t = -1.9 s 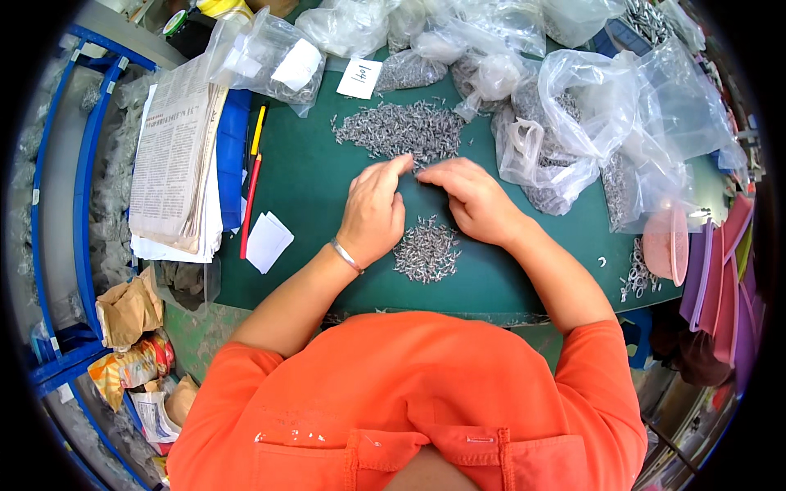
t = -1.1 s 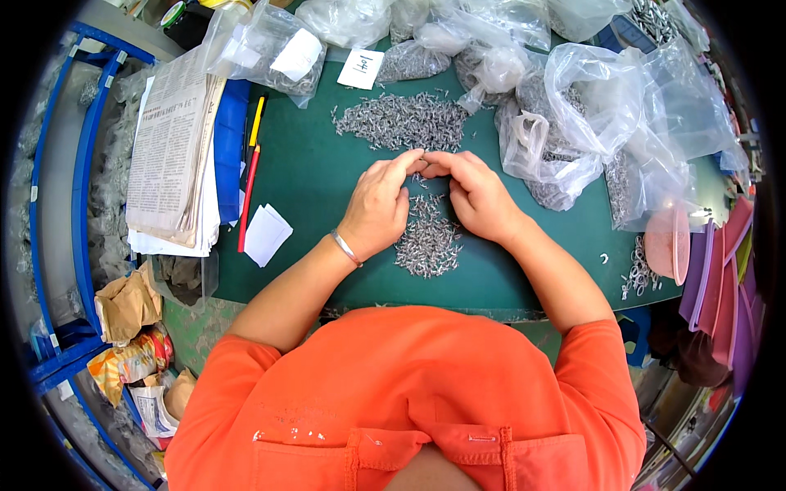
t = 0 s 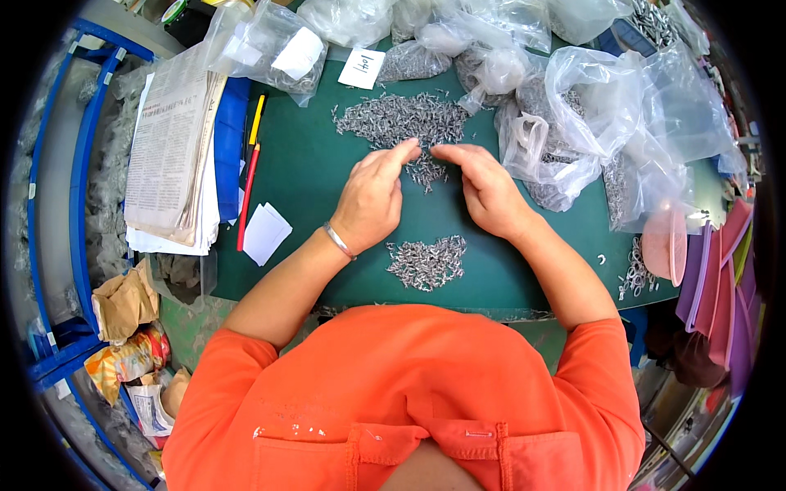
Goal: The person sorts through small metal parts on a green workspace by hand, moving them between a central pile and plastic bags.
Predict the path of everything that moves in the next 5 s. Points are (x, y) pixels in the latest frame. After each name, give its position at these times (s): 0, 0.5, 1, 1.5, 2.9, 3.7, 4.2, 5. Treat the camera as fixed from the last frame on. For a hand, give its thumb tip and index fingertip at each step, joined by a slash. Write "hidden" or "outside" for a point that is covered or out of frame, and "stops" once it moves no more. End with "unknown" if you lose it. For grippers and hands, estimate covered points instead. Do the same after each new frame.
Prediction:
left hand: (393, 182)/(414, 142) (398, 197)/(423, 160) (394, 210)/(416, 171) (385, 218)/(401, 170) (394, 180)/(413, 128) (387, 209)/(420, 179) (384, 183)/(407, 141) (385, 209)/(402, 174)
right hand: (466, 184)/(437, 156) (464, 201)/(438, 187) (477, 202)/(452, 189) (477, 221)/(451, 204) (472, 177)/(443, 147) (467, 215)/(440, 203) (464, 174)/(435, 151) (486, 196)/(460, 175)

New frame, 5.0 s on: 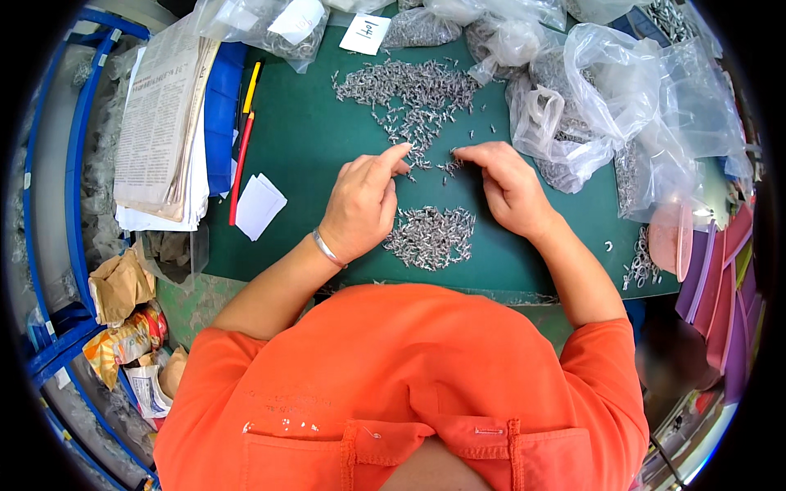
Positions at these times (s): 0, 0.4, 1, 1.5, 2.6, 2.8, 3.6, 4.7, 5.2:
left hand: (387, 181)/(406, 144) (405, 197)/(427, 162) (419, 205)/(447, 169) (409, 192)/(433, 154) (390, 176)/(412, 132) (388, 174)/(405, 130) (387, 175)/(400, 126) (380, 167)/(399, 126) (388, 151)/(406, 117)
right hand: (494, 171)/(468, 148) (498, 164)/(478, 132) (490, 195)/(465, 176) (479, 196)/(450, 173) (465, 171)/(435, 144) (470, 167)/(437, 139) (460, 165)/(428, 136) (459, 167)/(427, 141) (450, 148)/(421, 130)

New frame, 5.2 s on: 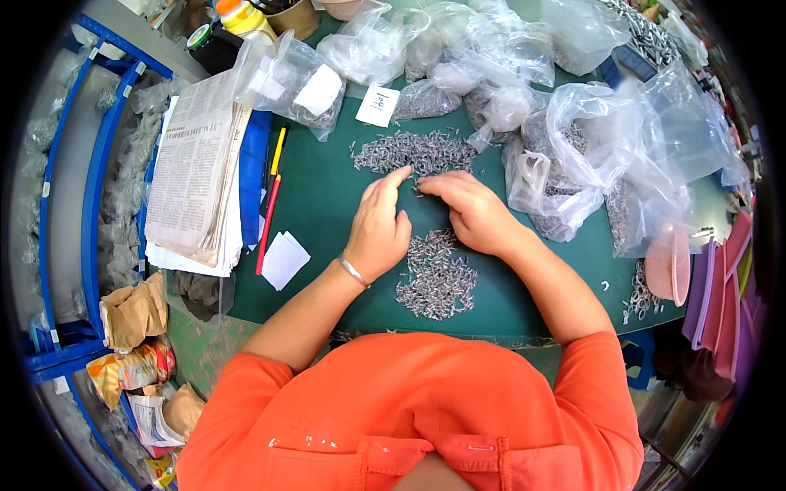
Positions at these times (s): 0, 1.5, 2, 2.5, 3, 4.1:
bunch of small grey metal parts: (435, 280) (435, 280) (435, 280) (441, 278) (436, 276) (423, 264)
left hand: (400, 215)/(415, 184) (405, 201)/(422, 165) (408, 206)/(425, 167) (423, 248)/(436, 215) (420, 207)/(422, 169) (418, 222)/(412, 197)
right hand: (454, 210)/(428, 196) (485, 197)/(461, 176) (472, 208)/(451, 182) (467, 241)/(443, 228) (466, 203)/(441, 177) (416, 274)/(408, 235)

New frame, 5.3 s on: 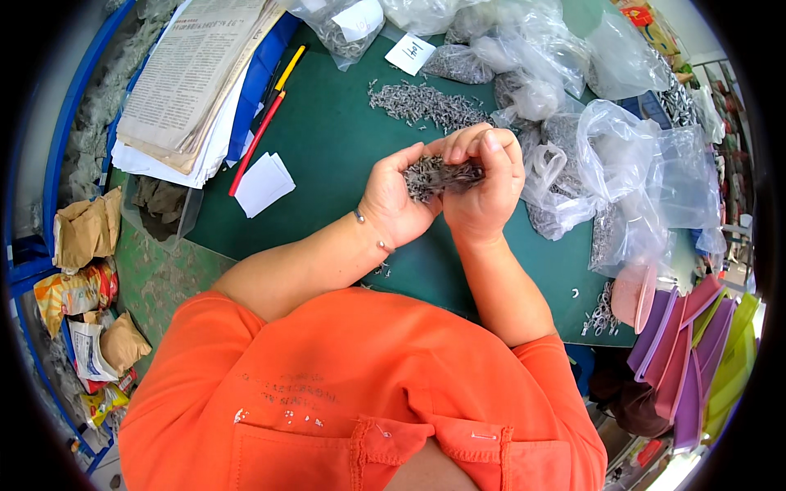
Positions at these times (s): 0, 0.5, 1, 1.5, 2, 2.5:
bunch of small grey metal parts: (432, 177) (415, 168) (433, 164) (446, 181) (437, 173) (494, 179)
left hand: (422, 143)/(443, 146) (414, 134)/(436, 136) (433, 90)/(450, 127) (467, 123)/(467, 156) (450, 122)/(463, 94) (374, 140)/(384, 117)
right hand: (487, 133)/(473, 154) (445, 146)/(433, 139) (461, 148)/(436, 131) (456, 147)/(440, 131) (460, 146)/(439, 131) (529, 139)/(516, 154)

